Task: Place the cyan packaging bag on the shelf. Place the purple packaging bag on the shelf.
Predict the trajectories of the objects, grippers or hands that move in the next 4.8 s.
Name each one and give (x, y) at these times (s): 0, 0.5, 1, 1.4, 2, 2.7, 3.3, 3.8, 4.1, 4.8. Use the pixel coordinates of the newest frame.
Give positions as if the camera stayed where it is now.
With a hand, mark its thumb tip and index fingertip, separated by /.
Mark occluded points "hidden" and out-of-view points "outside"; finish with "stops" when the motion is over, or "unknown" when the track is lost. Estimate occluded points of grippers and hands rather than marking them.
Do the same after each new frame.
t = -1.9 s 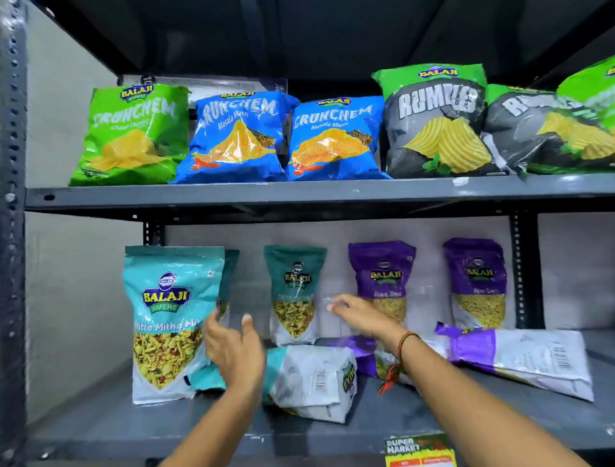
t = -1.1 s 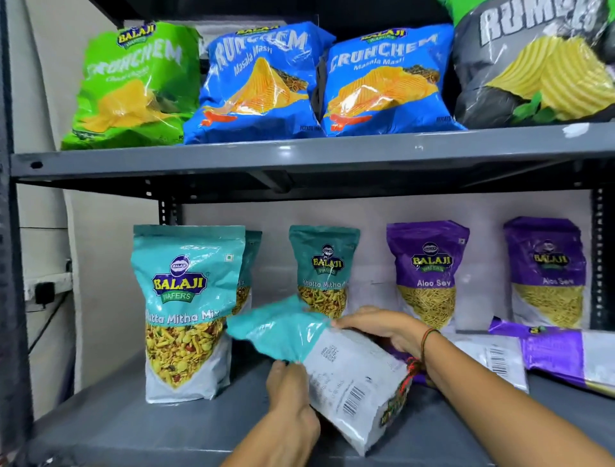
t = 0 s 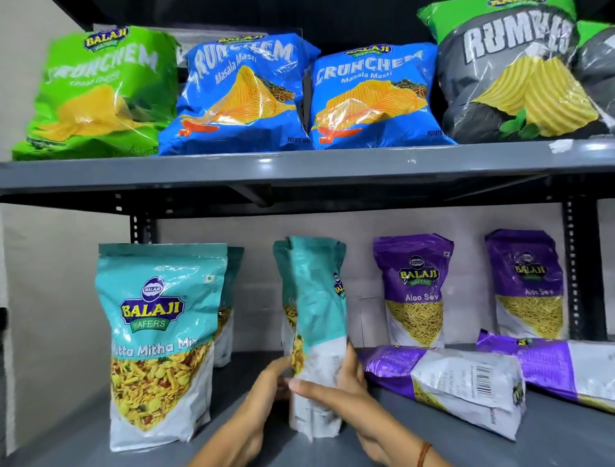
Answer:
cyan Balaji snack bag: (318, 337) (320, 331) (310, 330) (296, 329) stops
purple Aloo Sev bag: (449, 383) (449, 383) (449, 383) (449, 383) (480, 366) (476, 320) (469, 332) (449, 322) (445, 323) (436, 324)
purple Aloo Sev bag: (567, 367) (567, 367) (567, 367) (567, 367) (567, 367) (567, 367) (567, 367) (567, 367) (567, 367) outside
left hand: (294, 361)/(313, 368) (307, 388)/(291, 352) (322, 374)/(264, 338) (447, 390)/(417, 375) (454, 387)/(457, 367) (430, 329)/(436, 330) (451, 373)/(443, 369) (467, 382)/(427, 342) (487, 381)/(421, 344) outside
right hand: (283, 386)/(335, 333) (347, 375)/(342, 358) (352, 364)/(350, 342) (453, 310)/(446, 313) (448, 346)/(446, 356) (473, 351)/(499, 317) (465, 380)/(474, 340) (489, 371)/(475, 352) (484, 366)/(471, 355) outside

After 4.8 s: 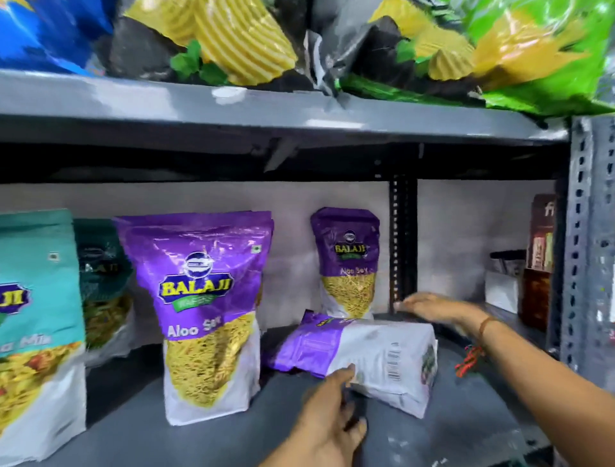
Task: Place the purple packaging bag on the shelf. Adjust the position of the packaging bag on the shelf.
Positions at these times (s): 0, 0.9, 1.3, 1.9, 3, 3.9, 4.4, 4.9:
purple Aloo Sev bag: (204, 318) (204, 318) (204, 318) (204, 318) (204, 318) (207, 311) (232, 312) (237, 310)
purple Aloo Sev bag: (360, 356) (365, 296) (366, 299) (373, 294) (369, 294) (388, 289) stops
left hand: (363, 377)/(359, 384) (343, 335)/(362, 316) (335, 325)/(358, 333) (376, 339)/(347, 318) (390, 371)/(364, 340) (192, 394)/(133, 322) (207, 420)/(199, 362) (202, 412)/(180, 345)
right hand: (395, 313)/(399, 329) (404, 322)/(405, 307) (384, 356)/(398, 310) (410, 339)/(404, 320) (411, 373)/(391, 325) (218, 397)/(252, 314) (221, 410)/(243, 345) (225, 371)/(282, 295)

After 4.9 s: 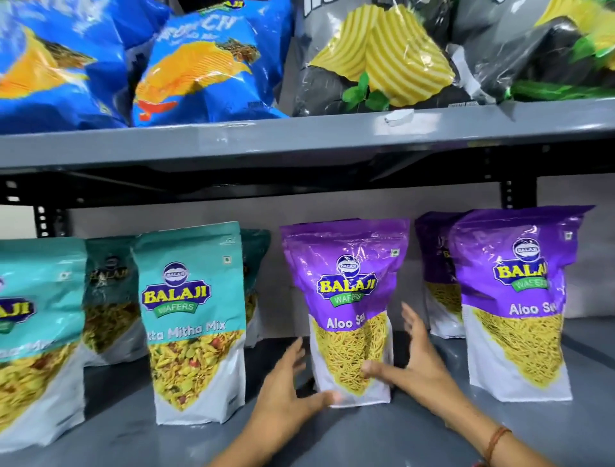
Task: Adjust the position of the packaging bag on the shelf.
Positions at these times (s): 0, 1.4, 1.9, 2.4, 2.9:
cyan Balaji snack bag: (192, 324) (217, 318) (208, 318) stops
purple Aloo Sev bag: (348, 313) (374, 306) stops
cyan Balaji snack bag: hidden outside outside (32, 337) (35, 335)
left hand: (344, 403)/(313, 341) (180, 411)/(178, 363) outside outside outside
right hand: (362, 368)/(399, 300) (202, 415)/(235, 351) (12, 407)/(56, 319) (18, 440)/(76, 396) (17, 437)/(77, 394)

